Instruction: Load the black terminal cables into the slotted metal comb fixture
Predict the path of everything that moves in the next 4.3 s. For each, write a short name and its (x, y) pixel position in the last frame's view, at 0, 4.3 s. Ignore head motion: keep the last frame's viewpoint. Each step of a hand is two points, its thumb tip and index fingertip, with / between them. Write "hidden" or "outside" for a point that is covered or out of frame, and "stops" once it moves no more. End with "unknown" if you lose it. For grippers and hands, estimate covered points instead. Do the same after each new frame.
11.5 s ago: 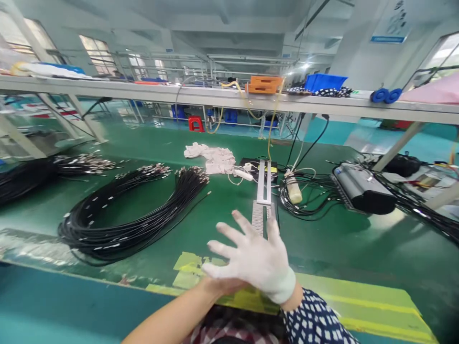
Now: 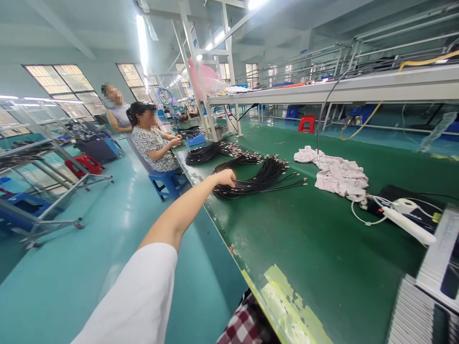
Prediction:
small bunch of black terminal cables: (240, 184) (263, 181)
left hand: (233, 187)/(232, 185) (276, 188)/(252, 190)

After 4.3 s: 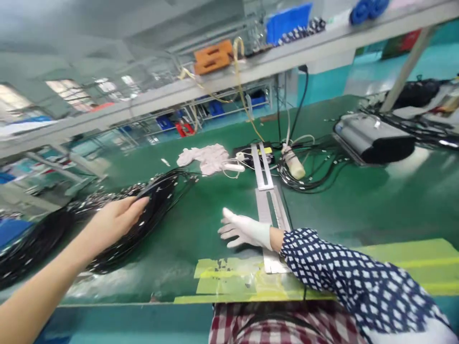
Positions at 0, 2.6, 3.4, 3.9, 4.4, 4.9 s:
small bunch of black terminal cables: (133, 205) (212, 259) (207, 211) stops
left hand: (148, 202)/(131, 221) (257, 200)/(265, 198) unknown
right hand: (225, 206)/(220, 221) (258, 232)/(240, 249) (258, 233)/(240, 252) (256, 245)/(238, 283) (269, 200)/(269, 196) (280, 211)/(283, 214)

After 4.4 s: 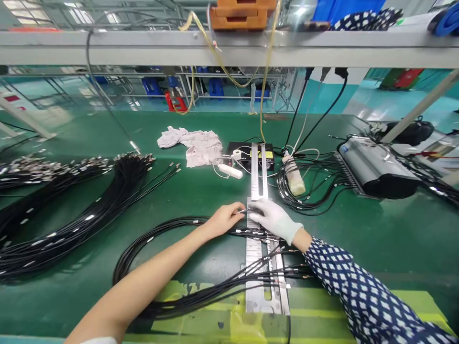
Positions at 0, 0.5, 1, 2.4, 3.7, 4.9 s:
small bunch of black terminal cables: (179, 223) (177, 221) (182, 240) (212, 234) stops
single black terminal cable: hidden hidden hidden (232, 211) (218, 214) (218, 214)
left hand: (242, 215)/(241, 215) (209, 230)/(210, 232) (234, 253)/(236, 246) (245, 206)/(253, 207) (238, 171)/(240, 164) (226, 165)/(222, 161)
right hand: (252, 214)/(251, 208) (263, 234)/(265, 236) (277, 212)/(274, 215) (275, 207)/(273, 214) stops

